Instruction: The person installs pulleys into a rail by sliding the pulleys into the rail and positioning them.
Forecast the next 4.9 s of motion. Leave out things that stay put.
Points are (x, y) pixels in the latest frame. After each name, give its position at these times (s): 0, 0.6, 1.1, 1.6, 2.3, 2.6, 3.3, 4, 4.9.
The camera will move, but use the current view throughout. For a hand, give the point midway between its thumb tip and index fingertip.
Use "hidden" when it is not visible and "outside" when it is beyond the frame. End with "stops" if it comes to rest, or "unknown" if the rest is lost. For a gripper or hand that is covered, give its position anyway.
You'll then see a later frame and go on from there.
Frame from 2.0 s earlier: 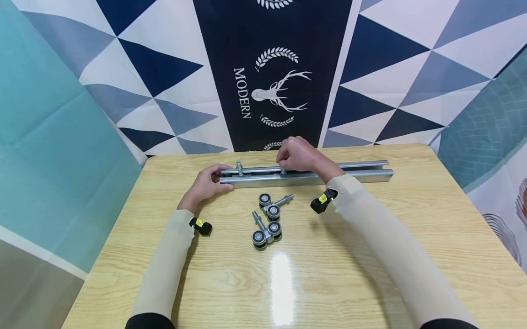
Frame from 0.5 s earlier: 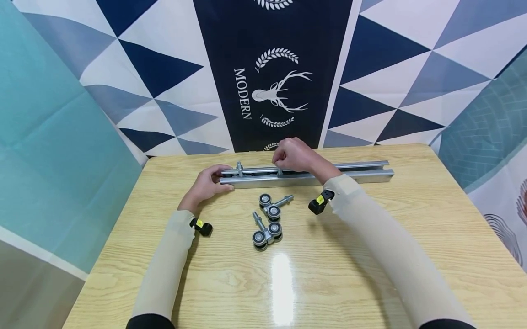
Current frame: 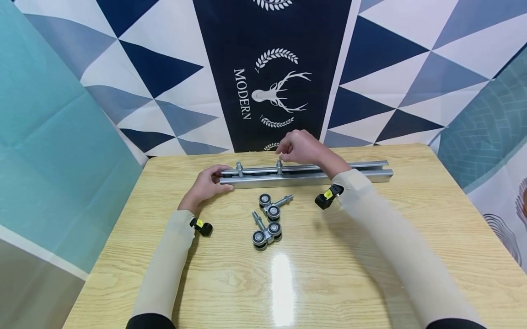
metal four-wheel pulley with bolt: (273, 206) (273, 206) (273, 206) (273, 206) (273, 206) (273, 206) (272, 206) (286, 204) (292, 203)
right hand: (287, 157) (298, 164) (298, 178) (296, 191) (293, 203) (292, 204) (292, 203) (307, 201) (310, 197)

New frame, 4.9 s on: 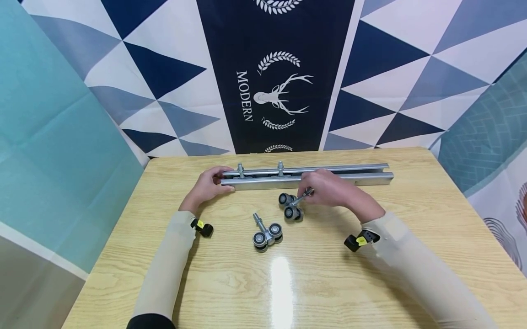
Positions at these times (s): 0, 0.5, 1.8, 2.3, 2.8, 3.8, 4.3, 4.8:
metal four-wheel pulley with bolt: (293, 205) (297, 208) (297, 210) (298, 208) (303, 209) (307, 208) stops

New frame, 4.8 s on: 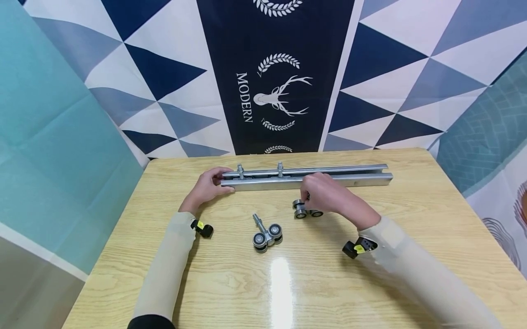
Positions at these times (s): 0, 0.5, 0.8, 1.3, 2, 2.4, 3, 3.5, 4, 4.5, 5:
metal four-wheel pulley with bolt: (307, 210) (317, 196) (328, 187) (348, 172) (374, 164) (388, 162) (404, 160) (409, 163) (405, 168) (404, 173) (401, 174)
right hand: (315, 204) (328, 190) (337, 179) (358, 164) (384, 157) (398, 153) (415, 152) (420, 155) (417, 162) (414, 167) (410, 167)

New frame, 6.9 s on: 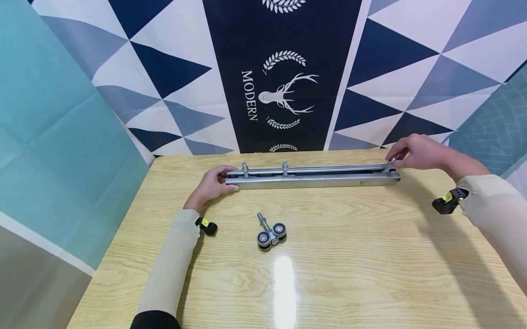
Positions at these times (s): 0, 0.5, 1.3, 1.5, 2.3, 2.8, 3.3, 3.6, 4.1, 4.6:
metal four-wheel pulley with bolt: (388, 169) (387, 169) (375, 169) (371, 170) (352, 169) (340, 169) (336, 170) (336, 170) (333, 170) (329, 170)
right hand: (398, 163) (397, 163) (385, 163) (381, 163) (360, 164) (348, 164) (344, 165) (343, 166) (340, 165) (337, 166)

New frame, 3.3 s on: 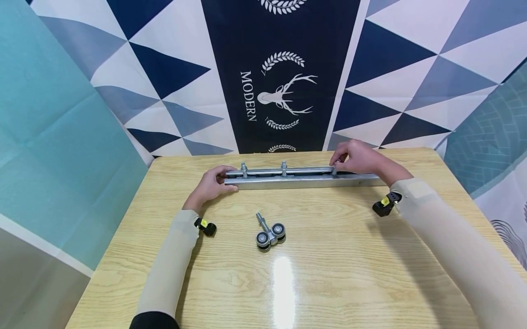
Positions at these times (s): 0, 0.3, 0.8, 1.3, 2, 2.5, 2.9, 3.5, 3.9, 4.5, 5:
right hand: (343, 166) (342, 166) (338, 166) (335, 166) (337, 166) (337, 158) (341, 153) (327, 162) (312, 178) (287, 197) (271, 221)

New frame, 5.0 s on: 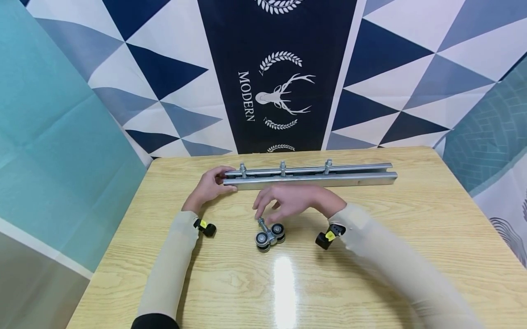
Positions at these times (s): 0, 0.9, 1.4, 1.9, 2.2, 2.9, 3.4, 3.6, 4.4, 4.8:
metal four-wheel pulley with bolt: (269, 235) (269, 235) (270, 235) (271, 235) (272, 231) (274, 224) (275, 230) (275, 229) (272, 216) (271, 215)
right hand: (270, 221) (266, 226) (265, 226) (266, 225) (268, 220) (272, 211) (273, 215) (274, 215) (272, 212) (268, 211)

